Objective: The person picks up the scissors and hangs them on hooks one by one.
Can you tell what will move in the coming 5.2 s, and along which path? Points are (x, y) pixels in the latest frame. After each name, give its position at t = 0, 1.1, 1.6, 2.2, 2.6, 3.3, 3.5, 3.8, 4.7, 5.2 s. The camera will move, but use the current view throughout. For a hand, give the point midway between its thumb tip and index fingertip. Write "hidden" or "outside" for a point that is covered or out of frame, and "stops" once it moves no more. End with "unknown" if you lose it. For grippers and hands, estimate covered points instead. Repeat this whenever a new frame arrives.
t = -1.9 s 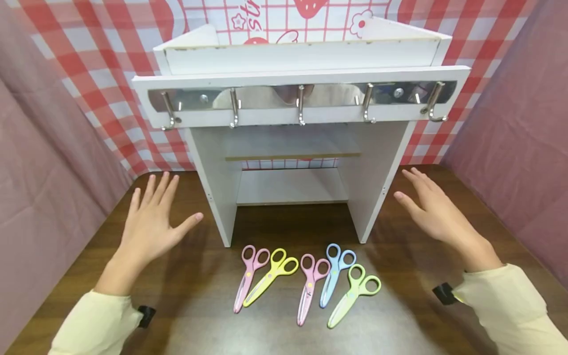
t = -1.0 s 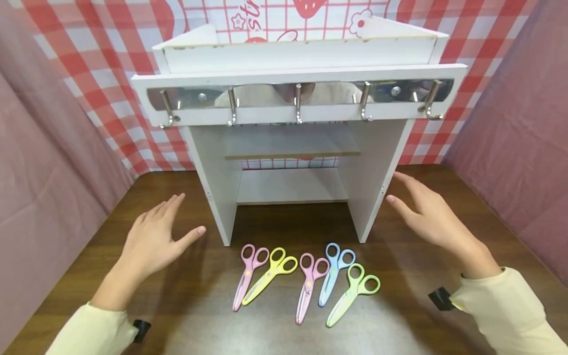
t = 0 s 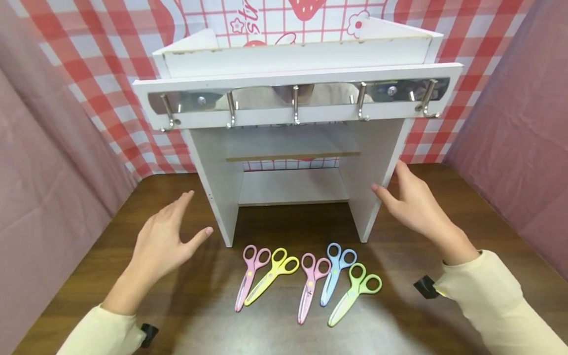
left hand: (209, 209) (213, 205) (211, 208) (221, 224) (230, 232) (243, 243) (247, 250) (250, 255) (256, 270) (250, 268)

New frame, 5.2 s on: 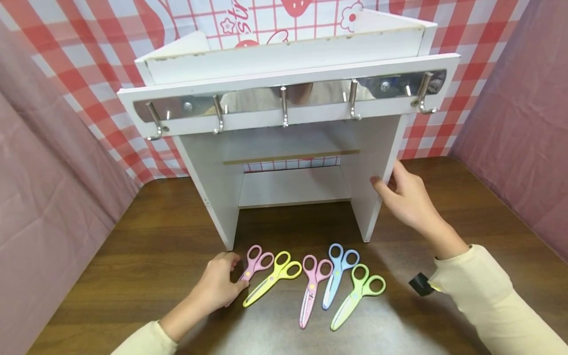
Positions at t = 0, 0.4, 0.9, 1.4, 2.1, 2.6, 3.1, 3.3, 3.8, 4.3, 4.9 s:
pink scissors: (249, 271) (246, 270) (246, 269) (243, 267) (241, 269) (239, 270) (243, 270) (242, 268) (240, 268) (234, 260) (224, 244)
left hand: (250, 272) (245, 276) (242, 276) (239, 275) (243, 280) (245, 282) (246, 282) (246, 282) (244, 281) (235, 274) (225, 260)

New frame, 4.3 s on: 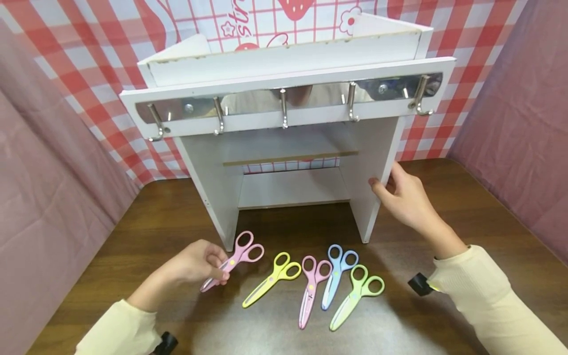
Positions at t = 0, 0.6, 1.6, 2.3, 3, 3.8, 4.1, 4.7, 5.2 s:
pink scissors: (233, 260) (224, 245) (214, 209) (185, 174) (163, 162) (178, 166) stops
left hand: (235, 275) (225, 260) (213, 220) (184, 187) (169, 179) (204, 203) (218, 218) (240, 241) (250, 251)

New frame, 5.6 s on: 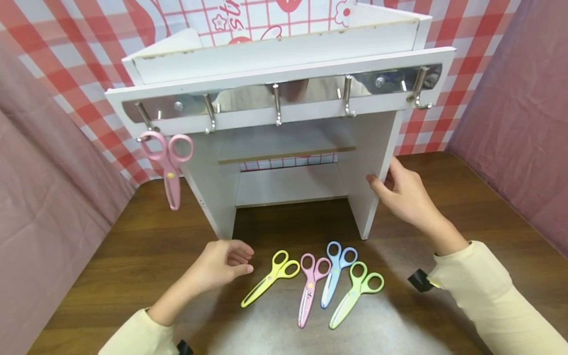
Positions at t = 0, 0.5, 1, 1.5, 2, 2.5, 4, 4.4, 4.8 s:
yellow scissors: (272, 275) (272, 275) (272, 275) (266, 270) (265, 270) (262, 273) (261, 297) (257, 284) (249, 254)
left hand: (259, 261) (268, 276) (273, 283) (263, 278) (259, 279) (256, 279) (260, 309) (254, 295) (245, 268)

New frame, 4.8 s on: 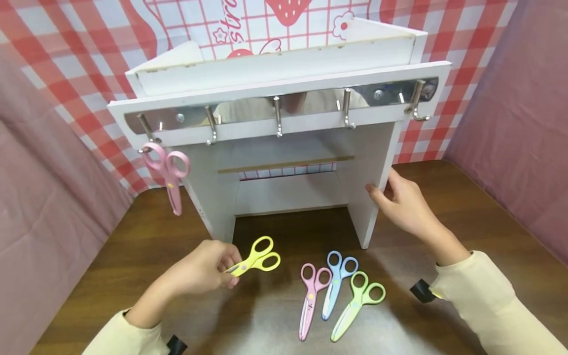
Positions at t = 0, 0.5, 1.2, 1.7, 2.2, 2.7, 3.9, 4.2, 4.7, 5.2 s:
yellow scissors: (248, 263) (240, 237) (230, 195) (213, 175) (215, 172) (221, 178) (228, 171) stops
left hand: (244, 277) (238, 251) (233, 214) (220, 193) (221, 189) (225, 195) (276, 252) (282, 257) (295, 266) (309, 276)

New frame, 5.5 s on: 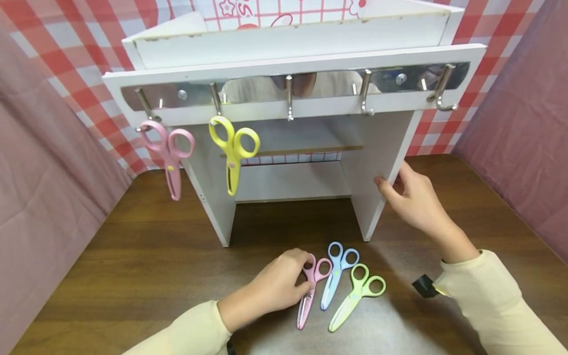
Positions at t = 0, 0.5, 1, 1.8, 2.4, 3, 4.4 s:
pink scissors with dark blade marking: (311, 284) (307, 283) (291, 276) (289, 279) (288, 280) (290, 303) (312, 267)
left hand: (317, 271) (313, 285) (287, 270) (282, 278) (281, 281) (285, 312) (304, 271)

